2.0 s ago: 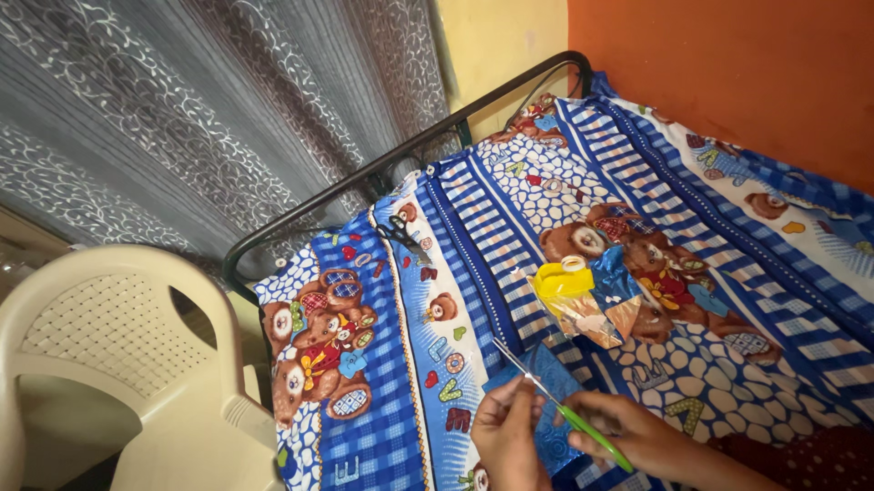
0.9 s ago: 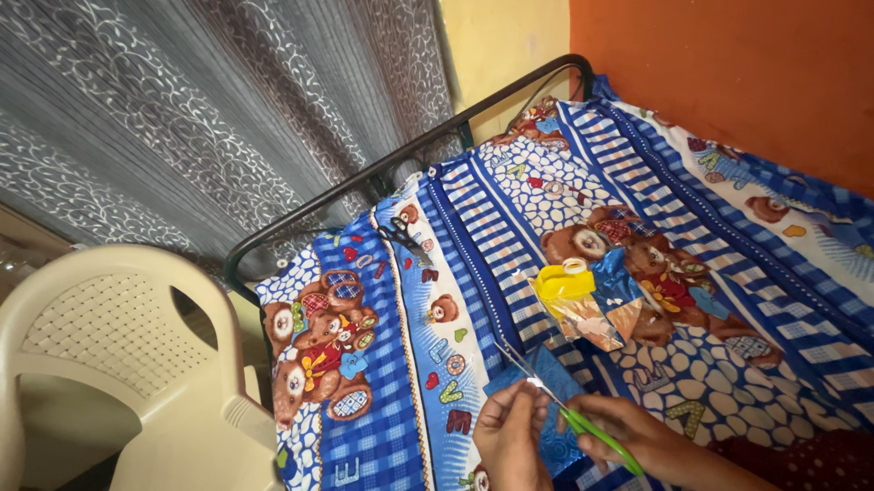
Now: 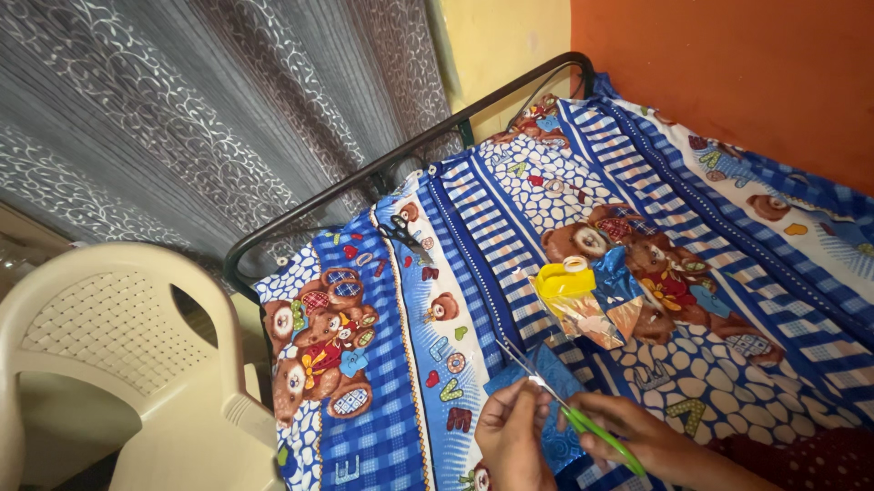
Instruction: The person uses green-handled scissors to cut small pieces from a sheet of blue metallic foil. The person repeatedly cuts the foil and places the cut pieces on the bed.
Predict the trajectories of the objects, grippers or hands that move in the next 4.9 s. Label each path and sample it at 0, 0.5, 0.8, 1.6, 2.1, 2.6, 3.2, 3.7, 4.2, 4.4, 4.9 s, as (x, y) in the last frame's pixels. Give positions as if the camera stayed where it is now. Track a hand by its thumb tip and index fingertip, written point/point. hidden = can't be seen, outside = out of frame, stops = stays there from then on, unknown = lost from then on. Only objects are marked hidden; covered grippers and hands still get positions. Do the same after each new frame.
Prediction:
green-handled scissors: (564, 408) (564, 407) (562, 405) (562, 408) (563, 402) (565, 410) (567, 415) (567, 409) (577, 418) stops
small silvery-white foil piece: (533, 379) (531, 378) (533, 380) (529, 379) (531, 372) (529, 381) (527, 389) (528, 379) (530, 393) (531, 398) (533, 401)
left hand: (529, 386)/(529, 383) (527, 387)/(527, 384) (526, 386)/(525, 384) (528, 386)/(525, 380) (536, 385)/(534, 383) (531, 390)/(533, 389) (536, 399)/(529, 399) (532, 389)/(529, 389) (531, 406)/(533, 402) (533, 411)/(534, 410) (534, 415)/(536, 413)
right hand: (578, 437)/(564, 414) (576, 434)/(564, 418) (576, 438)/(562, 424) (576, 445)/(561, 428) (574, 442)/(556, 418) (577, 452)/(560, 419) (584, 466)/(568, 434) (579, 455)/(560, 419) (598, 471)/(575, 435) (599, 474)/(576, 436) (602, 475)/(582, 442)

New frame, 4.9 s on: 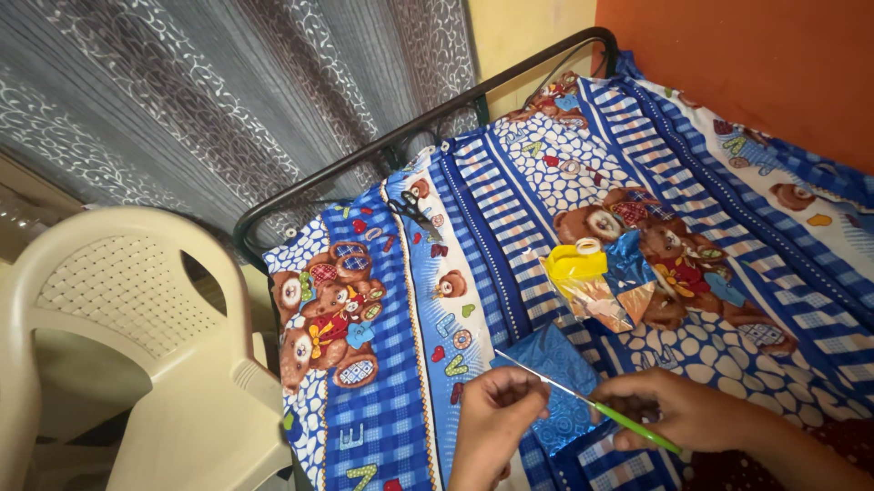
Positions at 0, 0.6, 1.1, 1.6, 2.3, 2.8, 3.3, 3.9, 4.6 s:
green-handled scissors: (590, 402) (592, 400) (592, 396) (597, 402) (595, 399) (604, 357) (626, 384) (623, 406) (622, 395)
left hand: (544, 393)/(546, 391) (534, 383)/(538, 384) (543, 379)/(542, 374) (541, 384)/(545, 388) (538, 379)/(544, 376) (538, 377)/(540, 376) (535, 371)/(534, 372) (554, 379)/(552, 380) (571, 382)/(570, 382)
right hand: (610, 455)/(591, 422) (613, 452)/(591, 419) (611, 446)/(589, 413) (621, 455)/(596, 418) (615, 448)/(600, 420) (605, 394)/(601, 375) (645, 406)/(655, 389) (632, 398)/(626, 391) (621, 321)/(616, 320)

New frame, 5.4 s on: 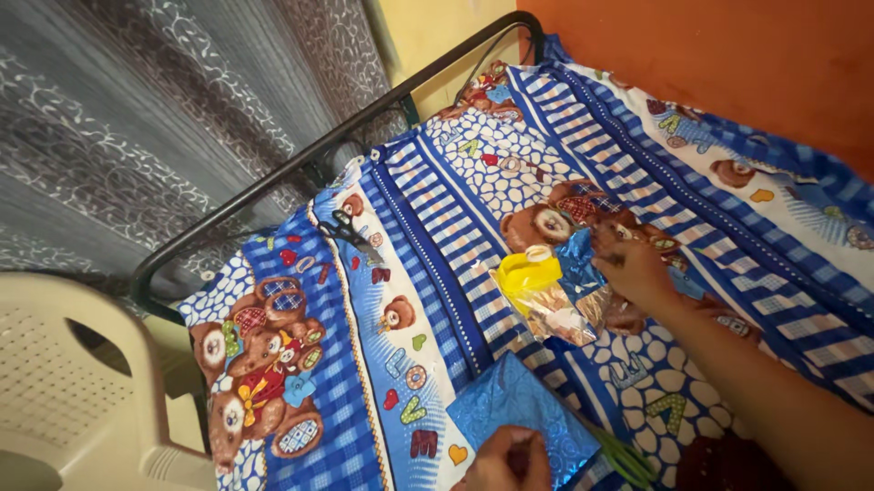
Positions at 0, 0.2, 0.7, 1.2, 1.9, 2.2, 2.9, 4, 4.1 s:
small silvery-white foil piece: hidden hidden hidden hidden (566, 344) (568, 404) (550, 419) (542, 421) (543, 418)
left hand: (537, 443)/(532, 439) (540, 442)/(536, 438) (538, 441)/(535, 434) (527, 442)/(527, 441) (538, 438)/(530, 423) (549, 433)/(532, 400) (552, 431)/(538, 407) (536, 434)/(524, 410) (538, 433)/(528, 413)
right hand: (594, 264)/(601, 255) (571, 299)/(567, 290) (563, 316)/(566, 306) (579, 309)/(573, 304) (573, 351)/(568, 342) (584, 401)/(571, 396) (556, 414)/(553, 419) (555, 422)/(546, 415) (554, 423)/(545, 417)

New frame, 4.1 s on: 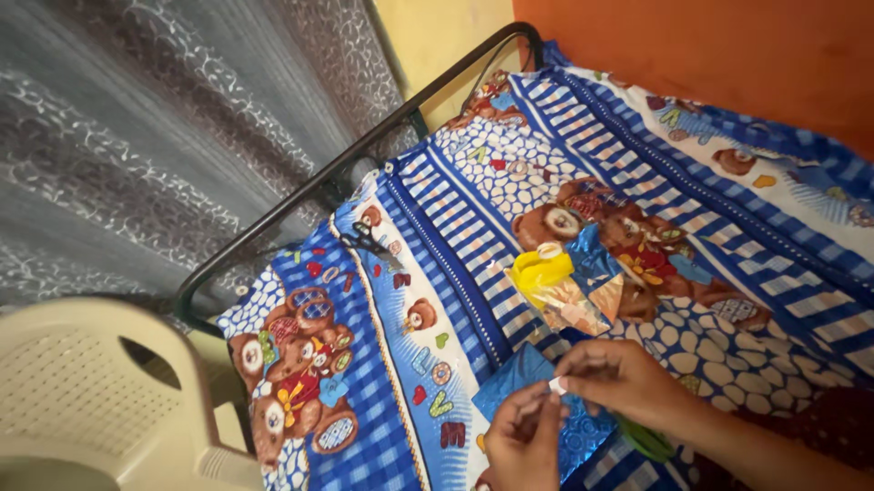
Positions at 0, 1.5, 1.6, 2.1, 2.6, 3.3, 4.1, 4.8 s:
left hand: (554, 401)/(544, 384) (545, 400)/(542, 390) (547, 399)/(543, 390) (553, 403)/(549, 399) (542, 402)/(536, 398) (539, 401)/(530, 403) (542, 400)/(537, 385) (543, 396)/(542, 398)
right hand: (566, 386)/(558, 383) (563, 398)/(553, 393) (564, 401)/(554, 395) (566, 407)/(561, 392) (564, 402)/(556, 393) (570, 400)/(567, 388) (569, 380)/(557, 370) (563, 401)/(555, 392)

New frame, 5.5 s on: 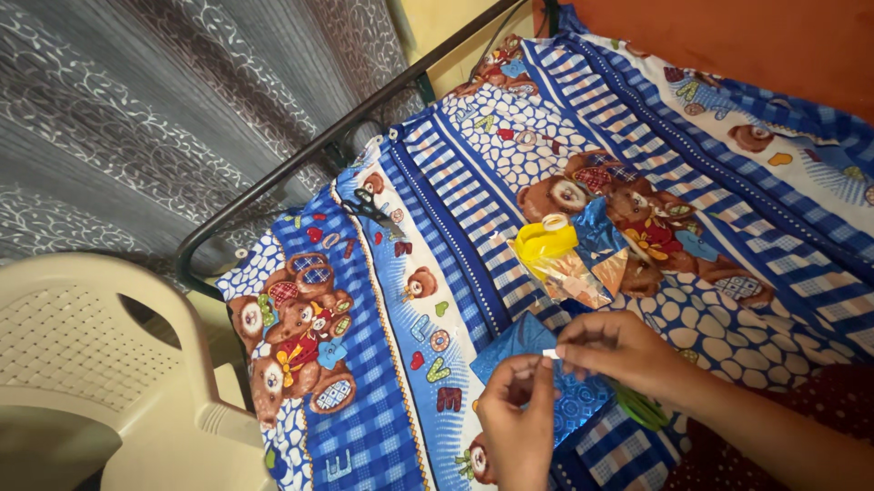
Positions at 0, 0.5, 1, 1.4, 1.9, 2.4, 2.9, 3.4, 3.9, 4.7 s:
green-handled scissors: (617, 390) (617, 390) (617, 390) (630, 396) (612, 350) (529, 383) (512, 393) (514, 389) (514, 387) (508, 391)
small silvery-white foil piece: (550, 353) (553, 345) (537, 355) (528, 357) (500, 353) (497, 348) (510, 355) stops
left hand: (547, 363)/(545, 363) (541, 361)/(541, 358) (537, 359)/(536, 361) (529, 361)/(527, 363) (504, 358)/(502, 361) (498, 357)/(499, 357) (510, 363)/(513, 370) stops
right hand: (567, 354)/(558, 355) (567, 346)/(560, 347) (575, 349)/(571, 347) (643, 407)/(627, 376) (670, 363)/(638, 340) (577, 395)/(564, 378) (568, 410)/(553, 393) (570, 407)/(556, 396) (568, 400)/(548, 380) (564, 405)/(548, 391)

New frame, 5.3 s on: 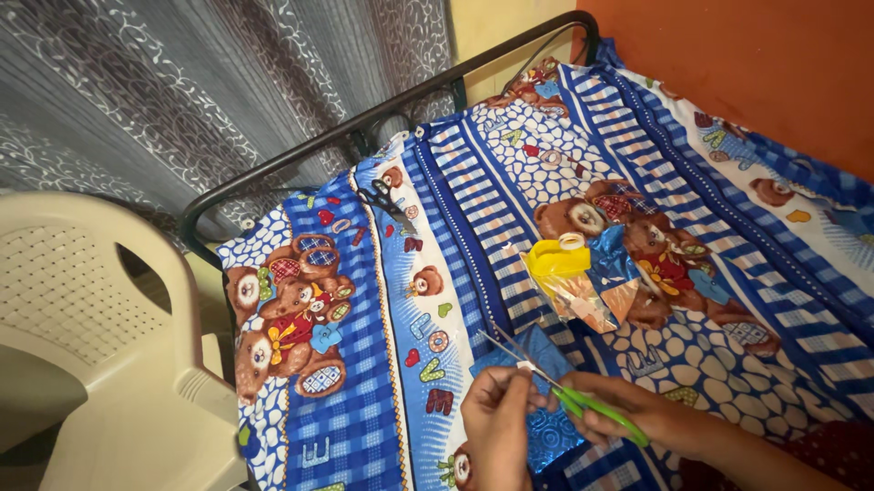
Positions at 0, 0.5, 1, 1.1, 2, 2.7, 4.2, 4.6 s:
left hand: (524, 372)/(529, 378) (528, 370)/(532, 378) (527, 370)/(532, 376) (529, 370)/(532, 376) (528, 369)/(530, 377) (527, 370)/(528, 372) (511, 366)/(517, 362) (524, 367)/(528, 363)

